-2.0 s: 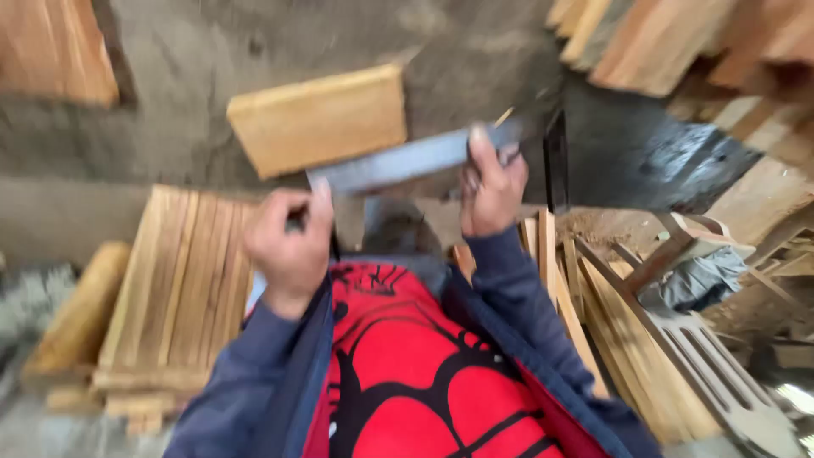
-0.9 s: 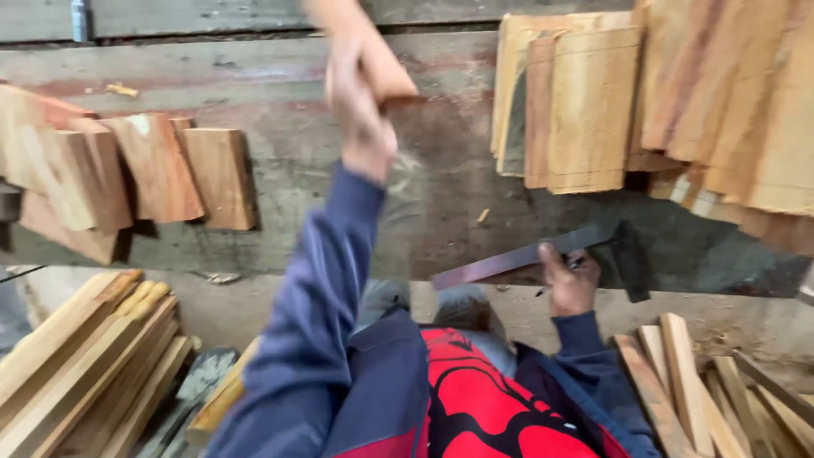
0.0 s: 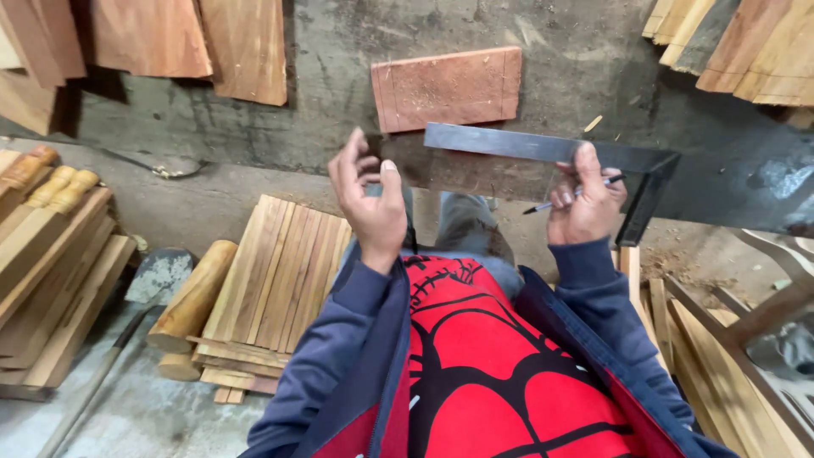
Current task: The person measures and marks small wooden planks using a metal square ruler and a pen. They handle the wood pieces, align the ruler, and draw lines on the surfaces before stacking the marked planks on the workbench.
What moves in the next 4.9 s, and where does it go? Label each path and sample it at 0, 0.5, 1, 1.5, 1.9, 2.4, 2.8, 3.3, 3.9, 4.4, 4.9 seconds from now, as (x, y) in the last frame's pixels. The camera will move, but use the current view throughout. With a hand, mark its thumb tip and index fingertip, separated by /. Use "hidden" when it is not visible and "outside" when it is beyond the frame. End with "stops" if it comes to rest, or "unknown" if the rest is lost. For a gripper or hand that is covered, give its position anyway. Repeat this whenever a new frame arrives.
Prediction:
metal try square: (566, 150) (543, 130) (542, 124) (543, 120) (543, 122) (628, 175) (684, 135) (629, 133) (648, 133) (665, 132) (665, 132)
pen: (570, 195) (550, 167) (549, 161) (556, 154) (561, 153) (684, 190) (685, 193) (688, 197) (540, 148) (441, 204) (395, 222)
dusty reddish-brown plank: (446, 89) (446, 89) (446, 89) (446, 89) (446, 89) (490, 77) outside outside stops
left hand: (385, 164)/(356, 132) (405, 137)/(409, 136) (407, 134)/(410, 135) (408, 132)/(410, 139) (412, 134)/(412, 143) (509, 144)/(487, 57) outside (421, 219)/(402, 204) (272, 227)/(267, 214) outside outside
right hand: (582, 149)/(587, 173) (557, 125)/(556, 139) (559, 117)/(556, 131) (557, 108)/(559, 134) (558, 106)/(561, 133) (665, 166)/(660, 178) (672, 153)/(654, 167) (676, 196)/(677, 180) (518, 152)/(509, 133) (426, 200)/(420, 184) (380, 213)/(376, 199)

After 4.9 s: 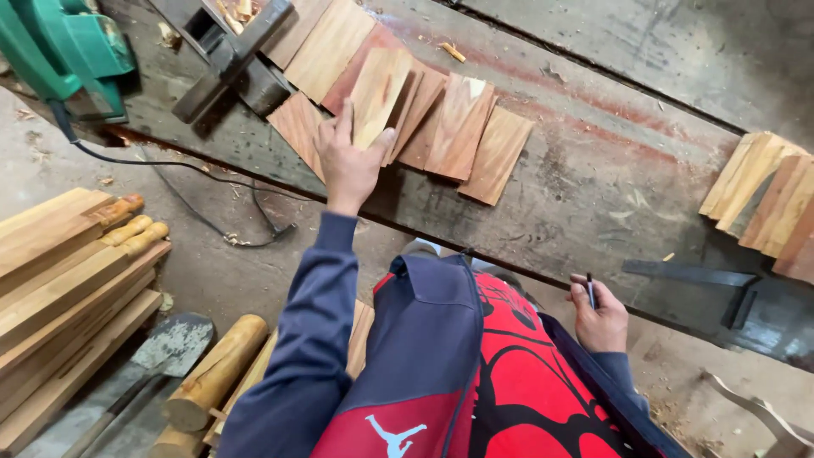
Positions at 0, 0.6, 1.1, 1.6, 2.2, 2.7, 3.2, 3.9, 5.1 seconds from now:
pen: (590, 293) (601, 264) (652, 282) (650, 248) (673, 249) (675, 260) (671, 266) (687, 269) (642, 258)
pale wooden plank: (378, 95) (529, 247) (588, 257) (584, 228) (612, 239) (608, 244) (608, 249) (626, 243) (589, 240)
tan wooden plank: (497, 155) (497, 155) (497, 155) (497, 155) (497, 155) (497, 155) (496, 159) (529, 183) (593, 225)
left hand: (393, 134)/(344, 101) (498, 216)/(525, 252) (575, 260)/(591, 241) (561, 237)/(553, 206) (629, 256)/(617, 224) (582, 259)/(584, 235) (515, 194)/(473, 194) (538, 217)/(535, 213) (585, 258)/(583, 219)
right hand: (578, 285)/(575, 276) (583, 245)/(580, 241) (627, 277)/(649, 257) (645, 249)/(645, 233) (655, 250)/(660, 267) (655, 263)/(664, 247) (661, 265)/(658, 251) (656, 266)/(670, 253) (632, 249)/(640, 234)

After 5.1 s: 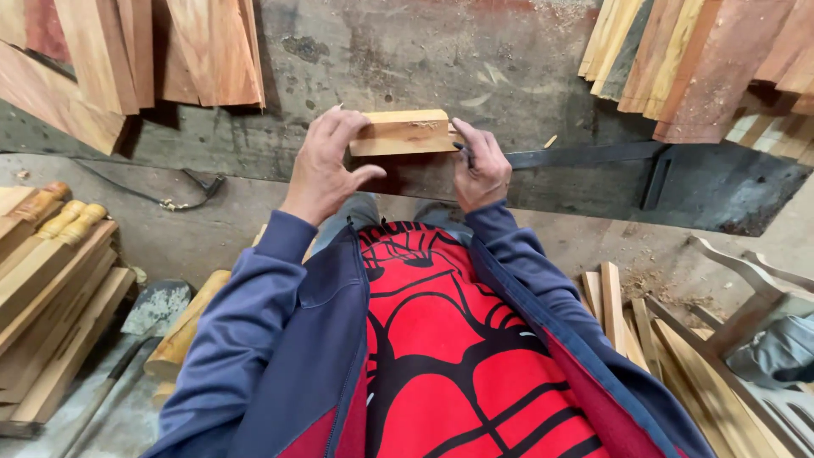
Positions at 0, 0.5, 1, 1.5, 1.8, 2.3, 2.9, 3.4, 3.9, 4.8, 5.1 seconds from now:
pen: (466, 154) (424, 177) (451, 169) (493, 102) (497, 111) (505, 94) (483, 101) (454, 121) (273, 97) (292, 117) (310, 137)
pale wooden plank: (404, 144) (409, 141) (395, 159) (442, 63) (440, 70) stops
tan wooden plank: (401, 123) (407, 117) (389, 127) (440, 82) (438, 91) stops
light brown plank: (98, 53) (98, 53) (98, 53) (98, 53) (98, 53) (98, 53) (98, 53) (85, 19) (174, 138) (158, 126) (159, 127)
pinkish-brown plank: (137, 51) (137, 51) (137, 51) (137, 51) (137, 51) (137, 51) (137, 51) (133, 7) (267, 119) (287, 130) (297, 147)
left hand: (386, 171)/(368, 122) (361, 149)/(370, 115) (360, 164)/(364, 128) (410, 88)/(378, 17) (398, 77)/(373, 48) (403, 66)/(379, 41) (305, 61)/(253, 42) (135, 68)/(33, 40) (183, 166)/(178, 146) (136, 153)/(138, 87) (168, 151)/(131, 96)
right hand: (455, 144)/(453, 123) (410, 169)/(373, 128) (423, 173)/(447, 115) (477, 95)/(502, 51) (473, 99)/(512, 60) (465, 96)/(533, 34) (462, 109)/(477, 54) (397, 111)/(438, 63) (228, 125)/(245, 111) (271, 129)/(272, 132) (277, 132)/(276, 144)

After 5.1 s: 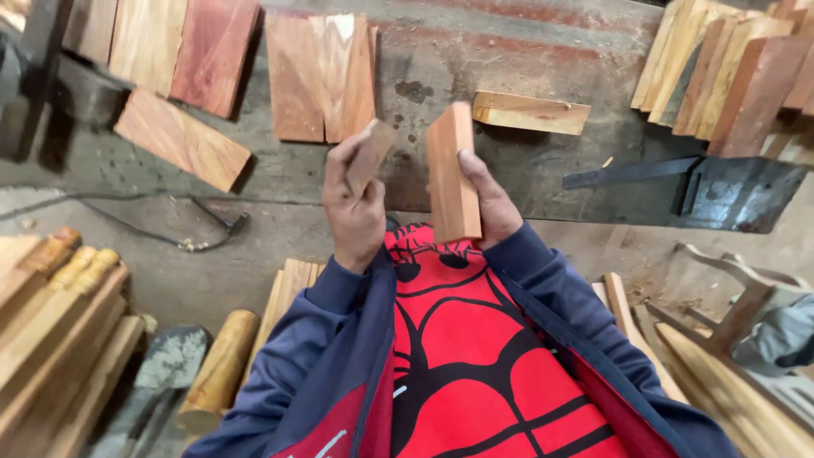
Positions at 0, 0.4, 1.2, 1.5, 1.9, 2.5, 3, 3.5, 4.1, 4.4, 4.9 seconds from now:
pen: (462, 164) (474, 182) (500, 217) (520, 211) (548, 196) (571, 180) (602, 177) (623, 169) (594, 144) (605, 145) (703, 213)
pale wooden plank: (532, 107) (532, 107) (532, 107) (532, 107) (532, 107) (532, 107) (532, 107) (532, 107) (549, 107) (557, 118) (557, 118)
tan wooden plank: (529, 121) (529, 121) (529, 121) (529, 121) (529, 121) (529, 121) (529, 121) (529, 121) (545, 122) (553, 136) (553, 136)
light brown plank: (369, 159) (460, 198) (466, 187) (507, 174) (508, 177) (521, 182) (550, 156) (556, 147) (530, 150) (520, 155) (520, 155)
pinkish-brown plank: (454, 173) (492, 156) (476, 176) (499, 194) (511, 161) (513, 207) (550, 143) (559, 134) (533, 138) (523, 143) (523, 143)
left hand: (377, 179)/(364, 134) (438, 270)/(465, 229) (480, 177)/(428, 131) (483, 191)/(470, 156) (468, 185)/(477, 147) (493, 155)/(463, 182) (512, 160)/(499, 126) (509, 112)/(483, 90) (504, 107)/(502, 85) (520, 114)/(495, 84) (713, 171)/(686, 109)
right hand: (461, 159)/(436, 171) (470, 170)/(437, 169) (480, 220)/(495, 183) (519, 208)/(521, 176) (532, 186)/(555, 159) (553, 173)/(559, 172) (575, 167)/(605, 141) (621, 151)/(627, 128) (585, 135)/(613, 107) (603, 137)/(621, 110) (685, 203)/(725, 198)

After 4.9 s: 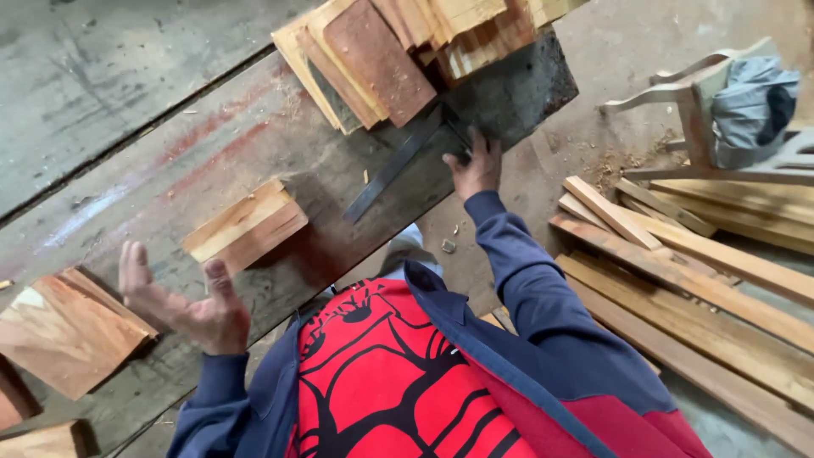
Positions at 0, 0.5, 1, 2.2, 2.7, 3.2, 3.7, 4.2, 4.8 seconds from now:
metal try square: (410, 150) (438, 141) (438, 154) (760, 17) outside outside outside outside outside
pen: (466, 154) (496, 130) hidden (737, 51) (746, 12) outside outside outside outside
smooth red plank: hidden outside hidden (382, 191) stops
long yellow plank: hidden outside outside outside outside outside outside (552, 18) (534, 35)
left hand: (216, 262)/(142, 243) outside unknown
right hand: (444, 159)/(469, 128) (485, 139)/(495, 123) (496, 139)/(495, 118) (767, 21)/(756, 10) outside outside outside outside outside

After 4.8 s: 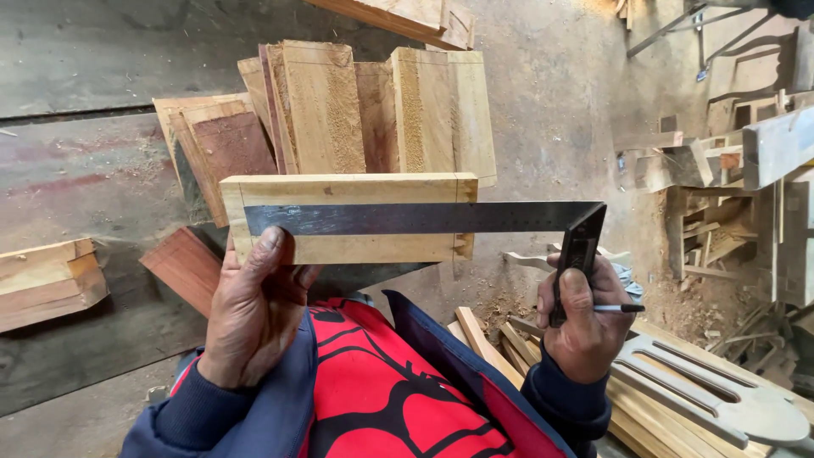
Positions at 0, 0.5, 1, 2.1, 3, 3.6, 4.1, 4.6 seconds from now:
metal try square: (464, 218) (641, 174) (478, 156) (86, 330) (60, 346) (43, 357) (41, 362) (52, 361)
pen: (598, 308) (620, 325) (525, 296) (199, 431) (172, 375) (155, 383) (157, 389) (166, 387)
smooth red plank: (186, 268) (186, 268) (186, 268) outside outside outside outside outside
long yellow plank: (350, 219) (470, 113) (451, 165) hidden hidden hidden hidden hidden
left hand: (275, 235)/(267, 210) (476, 33)/(449, 41) (159, 168)/(169, 193) outside outside outside outside outside
right hand: (573, 272)/(553, 261) (650, 295)/(633, 282) (542, 272)/(530, 260) (180, 389)/(175, 391) (138, 354)/(148, 351) (119, 365)/(132, 361) (122, 371)/(135, 368) (130, 368)/(143, 365)

